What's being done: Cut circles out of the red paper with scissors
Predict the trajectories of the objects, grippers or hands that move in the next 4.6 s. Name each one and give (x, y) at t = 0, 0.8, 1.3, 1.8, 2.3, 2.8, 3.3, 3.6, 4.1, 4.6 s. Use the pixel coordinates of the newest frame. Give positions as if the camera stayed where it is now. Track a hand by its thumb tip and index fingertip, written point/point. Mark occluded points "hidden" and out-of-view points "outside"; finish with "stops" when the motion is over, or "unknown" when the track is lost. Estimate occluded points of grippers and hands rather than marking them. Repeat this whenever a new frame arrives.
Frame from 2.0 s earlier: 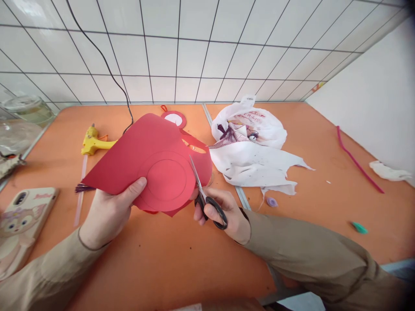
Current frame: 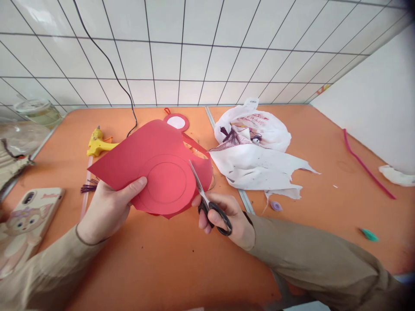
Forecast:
red paper sheet with drawn circles: (152, 166) (151, 166) (151, 167) (158, 166) (163, 165) (162, 166) (160, 166) stops
left hand: (145, 174)/(138, 152) (144, 175)/(141, 155) (144, 175)/(139, 150) (149, 174)/(146, 158) (152, 180)/(153, 170) (153, 180)/(153, 175) (151, 180)/(149, 171) (155, 181)/(153, 172) (156, 185)/(153, 177) (155, 181)/(152, 174)
right hand: (209, 213)/(197, 209) (210, 214)/(196, 210) (210, 214)/(196, 210) (207, 211)/(194, 208) (209, 203)/(197, 203) (207, 206)/(195, 205) (210, 208)/(196, 207) stops

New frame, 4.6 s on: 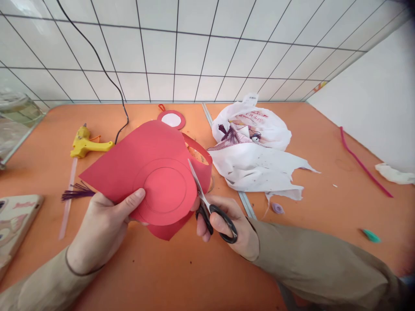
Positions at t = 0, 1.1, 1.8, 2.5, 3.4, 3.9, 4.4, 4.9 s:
left hand: (145, 187)/(143, 179) (140, 186)/(139, 174) (139, 185)/(137, 175) (138, 186)/(136, 177) (140, 188)/(137, 178) (139, 185)/(136, 176) (139, 186)/(136, 175) (138, 186)/(135, 173)
right hand: (210, 215)/(194, 214) (210, 220)/(193, 214) stops

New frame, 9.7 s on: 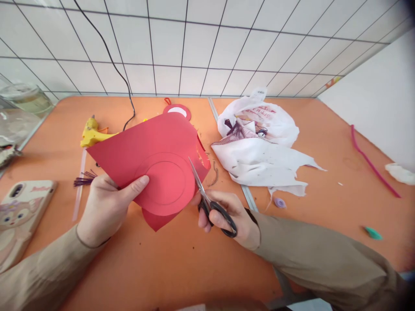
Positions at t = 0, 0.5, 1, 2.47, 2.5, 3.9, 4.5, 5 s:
left hand: (147, 177)/(146, 166) (146, 176)/(145, 166) (147, 177)/(145, 168) (147, 178)/(145, 167) (147, 178)/(145, 167) (144, 173)/(143, 159) stops

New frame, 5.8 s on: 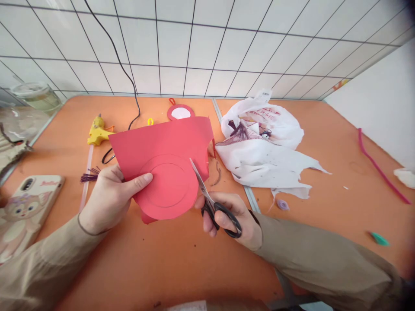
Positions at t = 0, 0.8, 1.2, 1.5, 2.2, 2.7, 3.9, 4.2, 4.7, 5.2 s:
left hand: (152, 174)/(153, 163) (150, 170)/(149, 157) (149, 170)/(149, 158) (148, 168)/(149, 156) (154, 173)/(161, 166) (154, 176)/(157, 169) stops

